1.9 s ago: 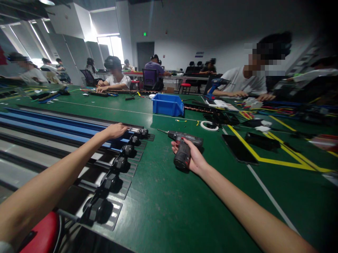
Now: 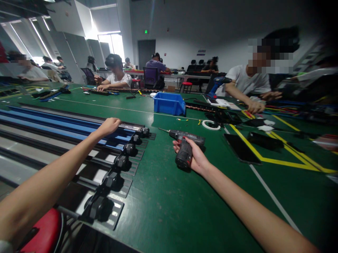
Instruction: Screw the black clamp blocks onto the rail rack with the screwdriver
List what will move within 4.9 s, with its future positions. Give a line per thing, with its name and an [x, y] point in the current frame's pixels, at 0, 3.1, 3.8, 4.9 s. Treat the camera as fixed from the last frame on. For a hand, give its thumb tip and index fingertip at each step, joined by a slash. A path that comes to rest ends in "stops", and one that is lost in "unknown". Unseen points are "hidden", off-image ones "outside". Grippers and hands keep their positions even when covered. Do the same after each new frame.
right hand: [185, 139]/[179, 140] [108, 174]/[120, 174] [144, 140]/[147, 130] [143, 145]/[142, 132]

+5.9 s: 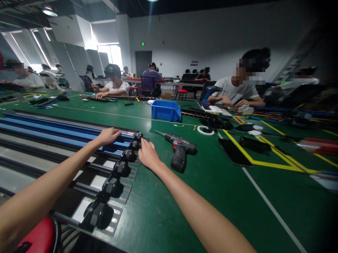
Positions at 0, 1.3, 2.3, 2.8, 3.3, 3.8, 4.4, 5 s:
right hand: [142, 150]/[141, 138] [141, 150]/[139, 142] [140, 149]/[139, 145] stops

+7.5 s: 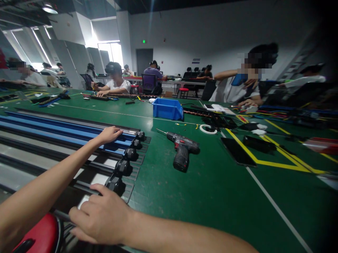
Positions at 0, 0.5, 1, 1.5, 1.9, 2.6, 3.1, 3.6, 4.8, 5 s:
right hand: [70, 234]/[78, 216] [69, 233]/[79, 216] [70, 232]/[80, 217] [71, 231]/[81, 217] [70, 232]/[82, 217] [71, 231]/[82, 218] [73, 234]/[84, 218] [100, 190]/[111, 186] [155, 151]/[160, 144] [155, 155]/[159, 150]

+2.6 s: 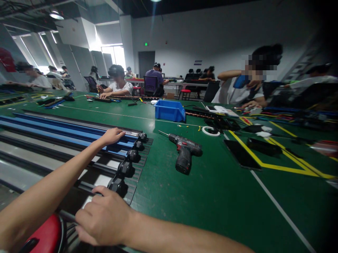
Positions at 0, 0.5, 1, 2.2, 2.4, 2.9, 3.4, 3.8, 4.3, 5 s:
black clamp block with knob: hidden hidden hidden [159, 155] [158, 155] [156, 153] [158, 146] [194, 127] [198, 132] [197, 133]
right hand: [74, 231]/[86, 218] [77, 234]/[87, 218] [104, 191]/[114, 188] [158, 153]/[162, 146] [157, 157]/[161, 152] [156, 155]/[159, 152] [158, 148]/[158, 144] [190, 124]/[195, 119] [194, 133]/[200, 126] [194, 134]/[199, 127]

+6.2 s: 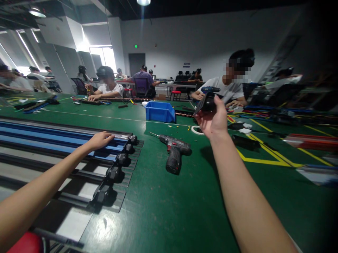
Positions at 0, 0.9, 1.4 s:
black clamp block with knob: [206, 105] [155, 147] [155, 147]
right hand: [214, 97]/[202, 102] [151, 149]/[155, 146] [153, 149]/[155, 143]

